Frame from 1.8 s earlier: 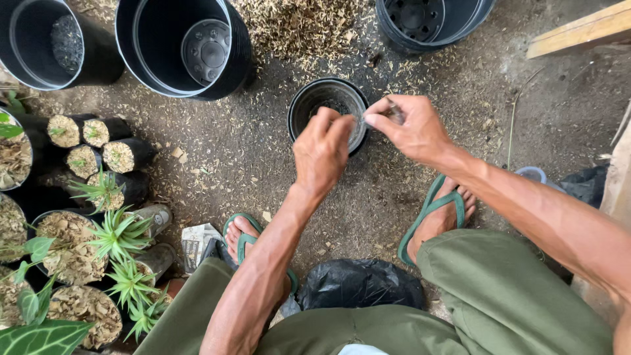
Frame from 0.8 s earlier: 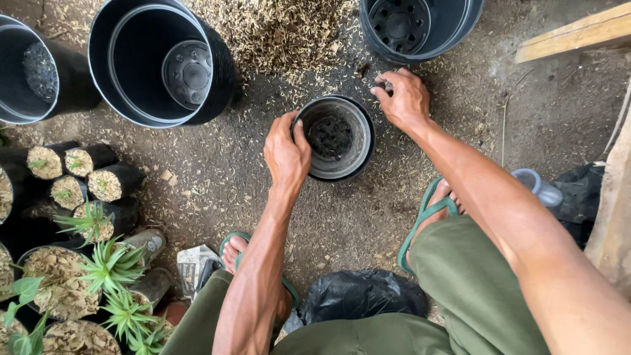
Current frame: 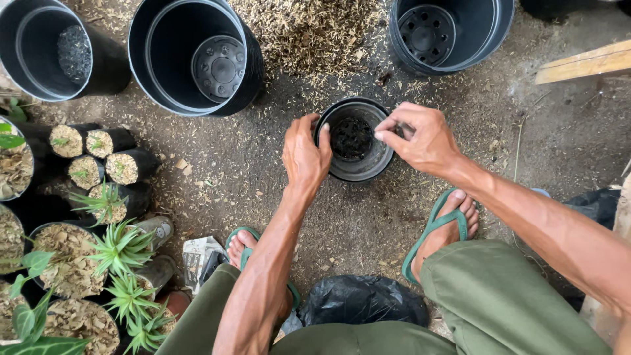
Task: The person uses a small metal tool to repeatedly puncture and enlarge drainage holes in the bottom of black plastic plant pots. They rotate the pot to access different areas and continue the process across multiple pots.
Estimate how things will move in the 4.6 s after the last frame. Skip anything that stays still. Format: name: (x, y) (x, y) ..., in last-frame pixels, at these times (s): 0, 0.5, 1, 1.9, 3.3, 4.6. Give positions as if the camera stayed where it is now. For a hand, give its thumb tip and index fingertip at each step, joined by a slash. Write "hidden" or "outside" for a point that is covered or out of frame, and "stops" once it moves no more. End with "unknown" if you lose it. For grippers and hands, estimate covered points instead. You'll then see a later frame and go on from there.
black plastic plant pot: (194, 57) (257, 65) (265, 70) (328, 140) (339, 154) (335, 157)
small metal tool: (402, 130) (396, 136) (385, 123) (446, 144) hidden hidden
dusty black pot with soil residue: (355, 140) (394, 248) stops
left hand: (324, 124)/(315, 114) (323, 81)/(316, 69) (323, 87)/(311, 103) (272, 142)/(286, 132) (289, 145)/(299, 145) (290, 134)/(295, 143)
right hand: (380, 135)/(381, 129) (373, 137)/(367, 124) (371, 125)/(356, 118) (429, 149)/(430, 132) (415, 152)/(415, 146) (405, 162)/(407, 157)

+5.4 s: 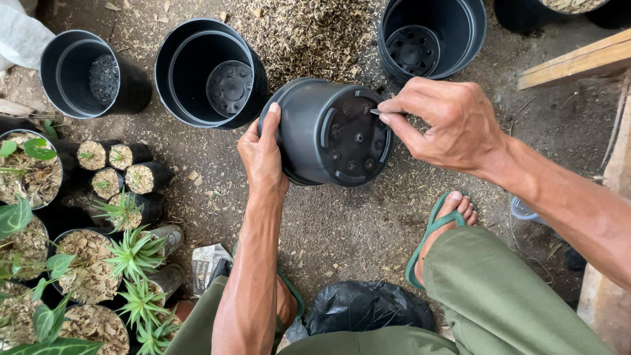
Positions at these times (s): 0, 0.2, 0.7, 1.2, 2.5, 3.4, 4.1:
black plastic plant pot: (325, 133) (329, 130) (360, 121) (346, 132) (343, 129) (336, 121) (325, 109)
small metal tool: (381, 112) (401, 113) (432, 103) (407, 117) (405, 119) (406, 125) (404, 131)
left hand: (274, 108)/(282, 108) (273, 111)/(285, 112) (313, 148)/(317, 121) (300, 124)/(314, 116) (302, 131)/(317, 125) (303, 136)/(316, 129) (315, 149)/(319, 147)
right hand: (386, 119)/(385, 110) (385, 117)/(385, 110) (409, 106)/(407, 99) (390, 123)/(391, 112) (387, 120)/(392, 112) (388, 124)/(393, 118) (384, 131)/(386, 141)

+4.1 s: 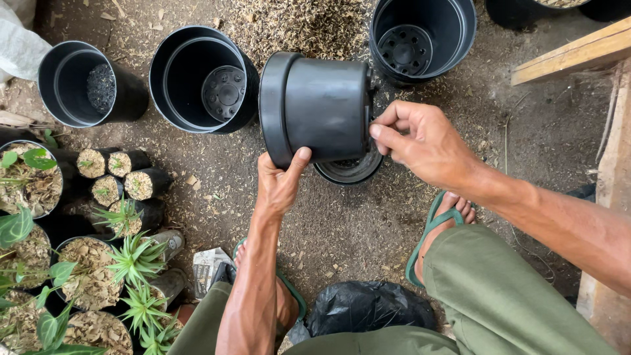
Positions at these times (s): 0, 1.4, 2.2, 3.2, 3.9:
black plastic plant pot: (317, 109) (297, 135) (299, 140) (313, 169) (321, 179)
small metal tool: (392, 129) (383, 117) (399, 117) (394, 123) (402, 167)
left hand: (307, 150)/(312, 148) (263, 144)/(291, 132) (271, 141)/(274, 126) (268, 130)/(276, 144) (264, 145)/(277, 152)
right hand: (373, 130)/(376, 139) (358, 133)/(352, 113) (375, 129)/(377, 131) (397, 110)/(391, 113) (382, 178)/(385, 172)

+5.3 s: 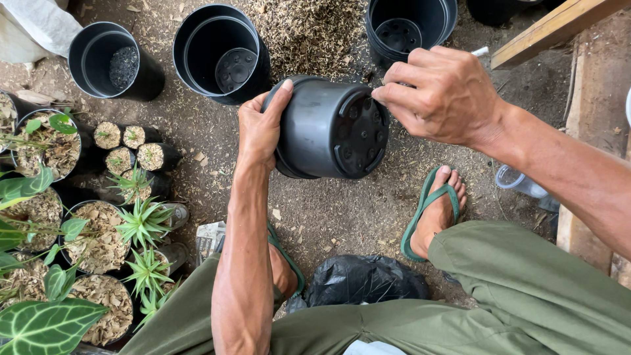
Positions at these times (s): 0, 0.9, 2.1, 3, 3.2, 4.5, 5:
black plastic plant pot: (328, 128) (330, 135) (330, 130) (333, 134) (333, 131) (335, 133) (339, 144)
small metal tool: hidden hidden (371, 101) (383, 100) (386, 100) (394, 103) (404, 114)
left hand: (289, 85)/(297, 93) (292, 92)/(299, 100) (283, 92)/(296, 96) (291, 98)/(299, 102) (288, 97)/(299, 100) (288, 104)/(300, 106) (300, 108)/(309, 113)
right hand: (388, 100)/(385, 97) (380, 109)/(385, 102) (377, 108)/(380, 101) (379, 114)/(382, 105) (377, 107)/(379, 98) (377, 105)/(380, 98) (389, 129)/(386, 120)

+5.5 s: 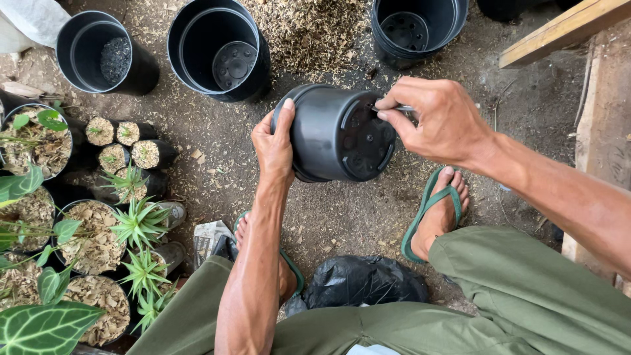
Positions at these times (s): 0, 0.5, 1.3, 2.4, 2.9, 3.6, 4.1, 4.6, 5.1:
black plastic plant pot: (334, 133) (338, 126) (340, 134) (340, 123) (344, 130) (336, 115) (324, 109) (325, 119) (321, 110)
small metal tool: (396, 108) (399, 110) (399, 117) (398, 109) (398, 115) (396, 117) (394, 120) (386, 125) (385, 127)
left hand: (287, 104)/(297, 104) (289, 110)/(298, 109) (306, 115)/(314, 115) (303, 113)/(311, 110) (305, 118)/(315, 115) (305, 124)/(312, 124) (306, 133)/(310, 133) (299, 132)/(307, 126) (307, 135)/(310, 133)
right hand: (384, 118)/(384, 108) (382, 107)/(384, 104) (387, 129)/(384, 121) (382, 114)/(382, 106) (384, 122)/(380, 119) (384, 117)/(381, 113) (377, 122)/(374, 124) (374, 127)/(376, 122) (374, 121)/(374, 130)

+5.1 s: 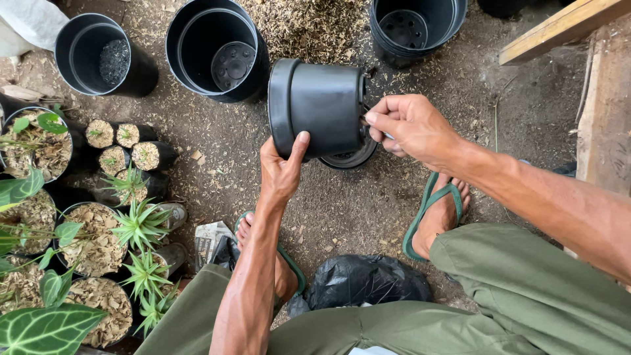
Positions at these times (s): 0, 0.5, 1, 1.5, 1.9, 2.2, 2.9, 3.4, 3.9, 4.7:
black plastic plant pot: (318, 108) (310, 117) (318, 139) (331, 128) (326, 129) (330, 130) (332, 134) (330, 136) (329, 142) (331, 141)
small metal tool: (383, 125) (385, 100) (382, 109) (391, 86) (391, 83) (388, 88) (392, 87) (394, 91) (395, 97) (381, 113)
left hand: (304, 134)/(307, 132) (282, 128)/(298, 117) (277, 129)/(306, 121) (292, 116)/(303, 108) (277, 106)/(292, 102) (280, 102)/(297, 100) (283, 101)/(300, 106) (287, 102)/(300, 107) (289, 104)/(299, 110) (288, 106)/(300, 104)
right hand: (371, 119)/(371, 128) (362, 115)/(356, 95) (360, 122)/(351, 103) (380, 93)/(379, 80) (395, 88)/(384, 75) (385, 99)/(381, 91) (392, 99)/(378, 93) (395, 107)/(377, 97) (392, 113)/(378, 105) (390, 119)/(383, 110)

